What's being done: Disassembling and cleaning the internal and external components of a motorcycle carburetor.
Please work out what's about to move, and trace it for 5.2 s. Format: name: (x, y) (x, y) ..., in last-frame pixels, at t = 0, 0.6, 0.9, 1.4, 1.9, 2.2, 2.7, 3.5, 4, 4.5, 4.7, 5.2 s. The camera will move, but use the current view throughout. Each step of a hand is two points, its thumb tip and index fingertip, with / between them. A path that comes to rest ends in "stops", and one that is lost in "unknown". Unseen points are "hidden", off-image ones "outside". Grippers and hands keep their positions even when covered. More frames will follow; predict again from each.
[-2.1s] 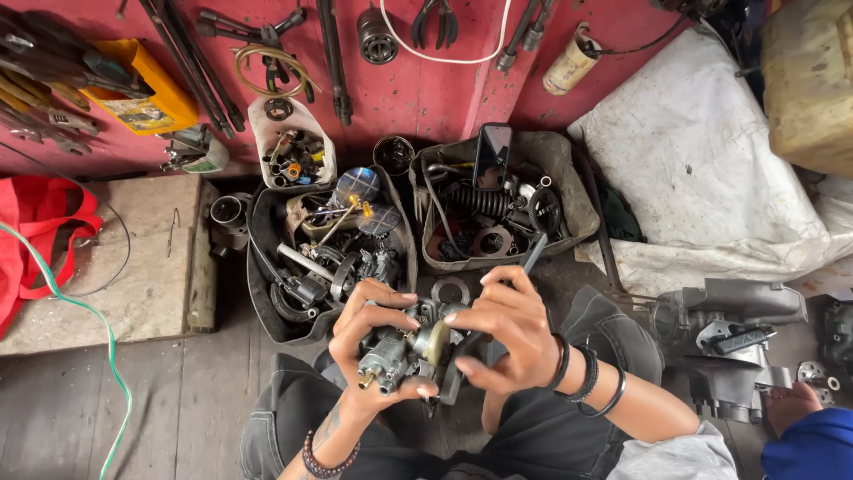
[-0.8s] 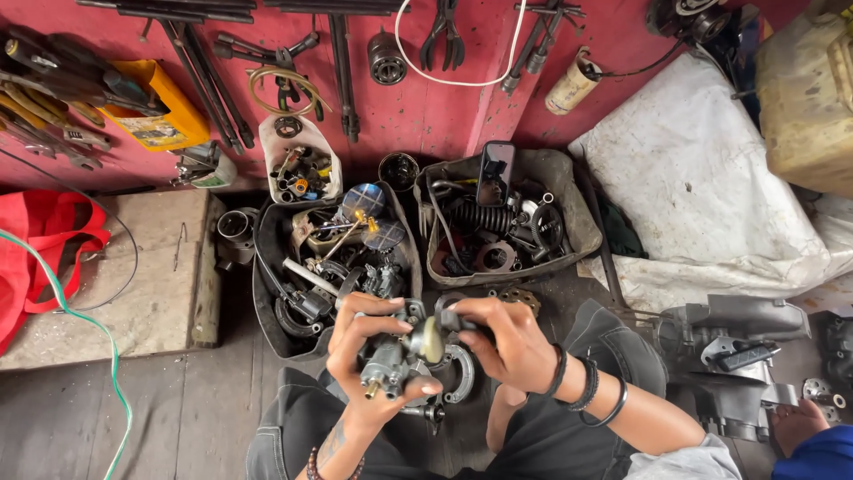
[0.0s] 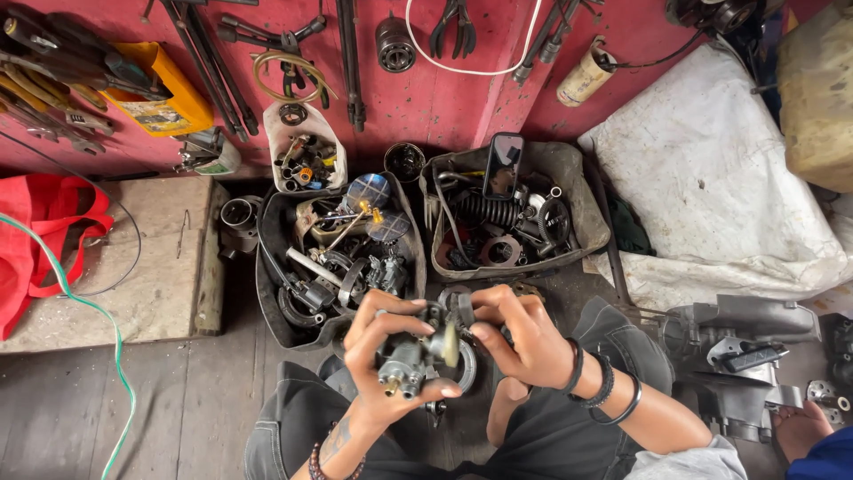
metal carburetor with cream cap: (418, 355) (411, 352) (408, 349) (430, 351) (463, 341) (475, 334) (464, 328) (448, 339) (464, 337) (462, 338) (458, 340) (465, 354)
gray cleaning toothbrush: (469, 312) (474, 324) (469, 333) (489, 326) (521, 321) (531, 313) (526, 317) (515, 323) (532, 330) (531, 350) (528, 343) (536, 322)
left hand: (462, 391)/(430, 330) (460, 387)/(423, 322) (449, 379)/(415, 321) (473, 385)/(442, 326) (502, 373)/(469, 314) (514, 368)/(480, 309) (503, 360)/(471, 305) (482, 368)/(455, 315) (497, 366)/(473, 316) (499, 370)/(474, 319) (494, 371)/(467, 320) (495, 398)/(471, 335)
right hand: (475, 328)/(471, 303) (469, 337)/(469, 314) (465, 348)/(463, 328) (484, 341)/(486, 318) (513, 328)/(514, 310) (525, 322)/(528, 305) (515, 326)/(519, 309) (501, 336)/(513, 325) (513, 339)/(529, 330) (509, 355)/(526, 348) (507, 347)/(523, 341) (517, 326)/(521, 308)

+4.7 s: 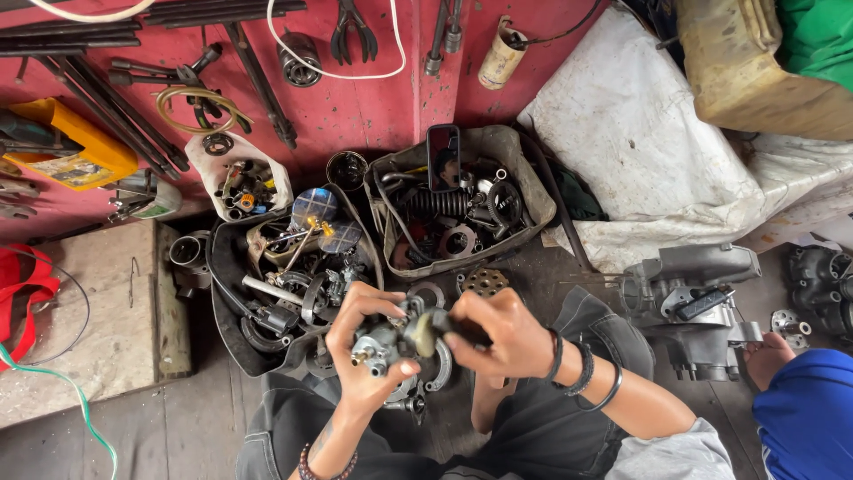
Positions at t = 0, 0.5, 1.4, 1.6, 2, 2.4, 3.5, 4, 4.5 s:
metal carburetor with cream cap: (392, 341) (396, 355) (428, 316) (442, 301) (449, 285) (442, 288) (385, 340) (346, 340) (350, 346)
gray cleaning toothbrush: (467, 329) (471, 308) (507, 290) (525, 269) (534, 261) (527, 267) (472, 316) (422, 326) (418, 315)
left hand: (427, 366)/(403, 318) (425, 394)/(405, 333) (406, 314)/(439, 293) (433, 306)/(445, 282) (451, 294)/(450, 272) (455, 302)/(446, 274) (420, 351)/(397, 316) (382, 348)/(352, 316) (381, 352)/(361, 320)
right hand: (447, 337)/(461, 328) (453, 315)/(455, 296) (492, 309)/(478, 295) (489, 298)/(491, 278) (485, 293)/(499, 279) (483, 294)/(497, 278) (440, 346)/(455, 322) (410, 349)/(422, 333) (404, 327)/(412, 317)

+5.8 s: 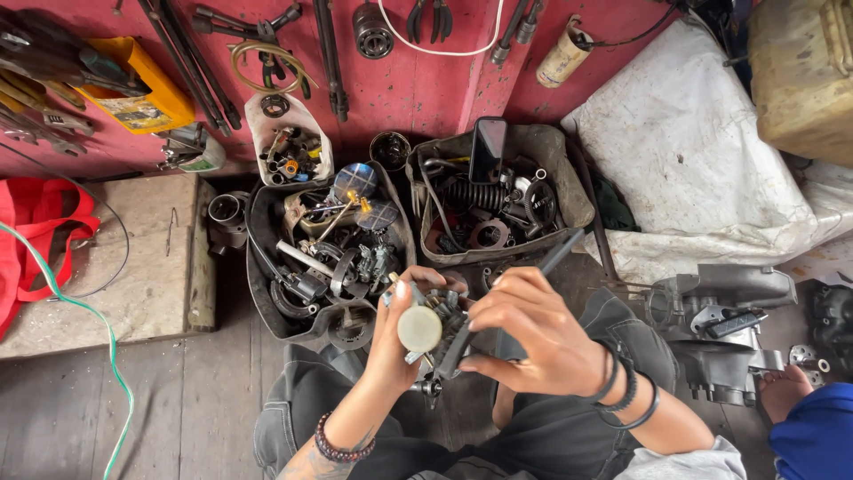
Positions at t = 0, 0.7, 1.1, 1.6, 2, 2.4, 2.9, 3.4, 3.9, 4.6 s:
metal carburetor with cream cap: (426, 320) (410, 292) (419, 280) (449, 288) (489, 285) (500, 285) (479, 274) (456, 274) (455, 287) (467, 307)
gray cleaning toothbrush: (507, 305) (472, 279) (470, 272) (528, 273) (552, 302) (550, 296) (543, 288) (553, 310) (585, 344) (539, 308)
left hand: (402, 283)/(440, 283) (388, 266)/(408, 274) (421, 286)/(415, 270) (445, 298)/(444, 267) (491, 297)/(487, 262) (499, 287)/(493, 269) (464, 272)/(461, 256) (457, 286)/(435, 259) (488, 309)/(457, 285) (505, 344)/(478, 306)
right hand: (459, 365)/(475, 331) (440, 320)/(453, 286) (458, 310)/(474, 275) (506, 319)/(512, 276) (509, 319)/(509, 265) (502, 321)/(524, 277) (504, 322)/(512, 254) (522, 340)/(498, 277) (554, 391)/(497, 332) (495, 328)/(521, 302)

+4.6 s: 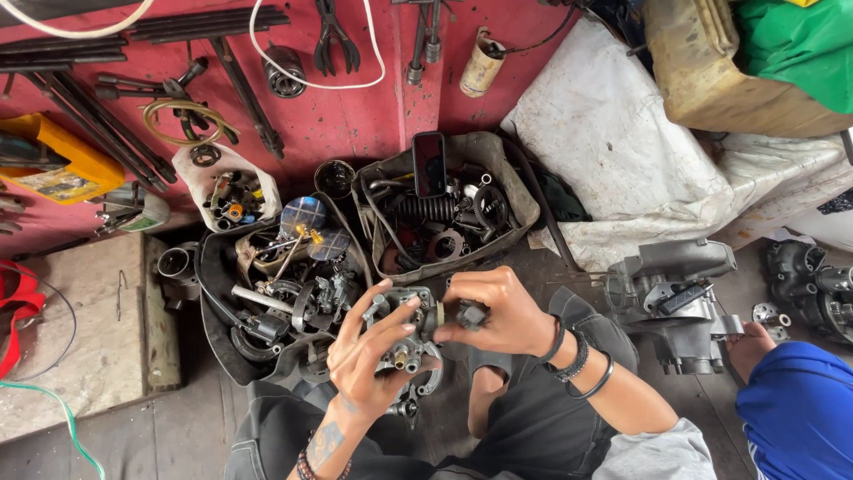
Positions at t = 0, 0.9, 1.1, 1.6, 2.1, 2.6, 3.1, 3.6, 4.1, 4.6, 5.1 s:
metal carburetor with cream cap: (403, 328) (396, 347) (398, 357) (384, 344) (398, 343) (394, 339) (400, 347) (391, 326) (403, 323) (407, 323) (423, 309)
gray cleaning toothbrush: (473, 316) (469, 335) (462, 318) (456, 345) (475, 319) (462, 340) (469, 354) (453, 330) (465, 327) (466, 333) (478, 323)
left hand: (446, 357)/(410, 325) (434, 376)/(401, 347) (437, 383)/(412, 370) (426, 369)/(388, 338) (424, 365)/(394, 315) (423, 362)/(394, 315) (428, 364)/(384, 326) (411, 337)/(382, 314) (433, 344)/(409, 298) (432, 345)/(412, 301) (445, 333)/(427, 291)
right hand: (434, 343)/(455, 313) (425, 349)/(436, 326) (427, 331)/(463, 353) (418, 353)/(413, 304) (432, 331)/(416, 299) (419, 359)/(425, 301) (421, 322)/(418, 299) (419, 303)/(412, 293) (433, 298)/(428, 282) (437, 298)/(429, 284) (454, 285)/(448, 273)

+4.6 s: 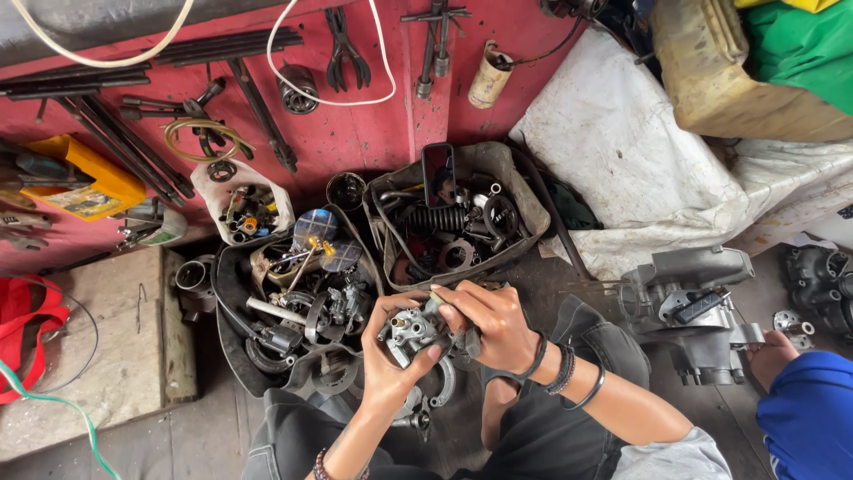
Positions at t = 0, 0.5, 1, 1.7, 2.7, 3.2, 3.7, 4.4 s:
metal carburetor with cream cap: (413, 331) (429, 317) (437, 307) (428, 305) (438, 311) (461, 329) (474, 341) (469, 346)
gray cleaning toothbrush: (471, 339) (482, 329) (495, 318) (483, 305) (491, 333) (523, 333) (531, 351) (526, 352)
left hand: (437, 352)/(418, 309) (451, 340)/(432, 299) (459, 330)/(442, 291) (451, 328)/(430, 291) (469, 328)/(432, 292) (482, 384)/(452, 275) (501, 386)/(467, 293) (489, 398)/(469, 294)
right hand: (441, 305)/(434, 291) (458, 292)/(452, 280) (471, 280)/(466, 276) (464, 276)/(455, 283) (461, 303)/(457, 267) (485, 351)/(458, 290) (476, 365)/(487, 287) (479, 375)/(486, 302)

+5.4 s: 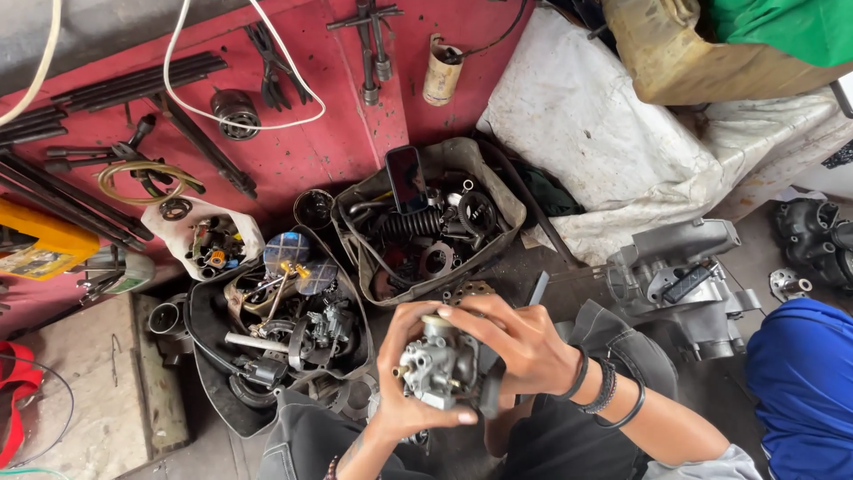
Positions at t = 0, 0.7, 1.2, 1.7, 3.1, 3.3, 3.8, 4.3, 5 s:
metal carburetor with cream cap: (437, 363) (430, 361) (420, 343) (425, 339) (468, 350) (473, 351) (465, 345) (471, 351) (468, 357)
gray cleaning toothbrush: (507, 347) (490, 309) (471, 312) (480, 320) (548, 341) (552, 340) (543, 346) (548, 345) (538, 352)
left hand: (479, 414)/(441, 307) (414, 389)/(441, 305) (379, 336)/(429, 314) (396, 334)/(432, 309) (452, 311)/(481, 322) (461, 314)/(492, 329) (449, 311)/(478, 318) (460, 317)/(484, 321) (457, 324)/(481, 332)
right hand: (474, 368)/(447, 311) (501, 319)/(481, 281) (476, 323)/(470, 302) (479, 329)/(476, 310) (546, 351)/(548, 316) (553, 355)/(562, 323) (548, 361)/(549, 331) (552, 365)/(554, 333) (547, 373)/(544, 340)

